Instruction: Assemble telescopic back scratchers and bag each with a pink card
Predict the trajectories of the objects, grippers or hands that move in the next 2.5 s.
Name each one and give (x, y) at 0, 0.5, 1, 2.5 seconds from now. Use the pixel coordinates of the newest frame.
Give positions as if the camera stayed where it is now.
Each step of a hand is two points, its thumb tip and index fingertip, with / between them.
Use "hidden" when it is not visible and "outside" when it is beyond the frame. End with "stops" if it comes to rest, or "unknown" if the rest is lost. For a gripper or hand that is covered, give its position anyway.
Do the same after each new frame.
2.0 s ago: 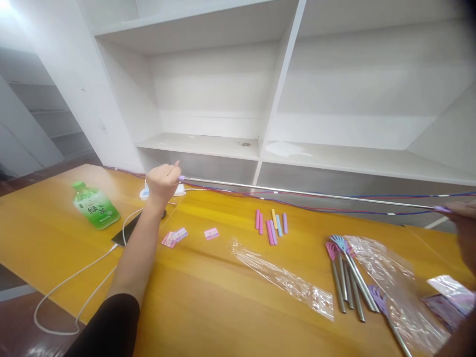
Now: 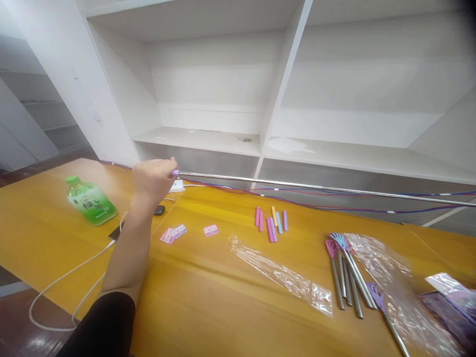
purple telescopic back scratcher: (321, 188) (319, 189) (282, 200) (254, 219)
left hand: (173, 162)/(170, 176) (168, 163)/(166, 178) (213, 188)/(207, 201) (229, 207)/(227, 216)

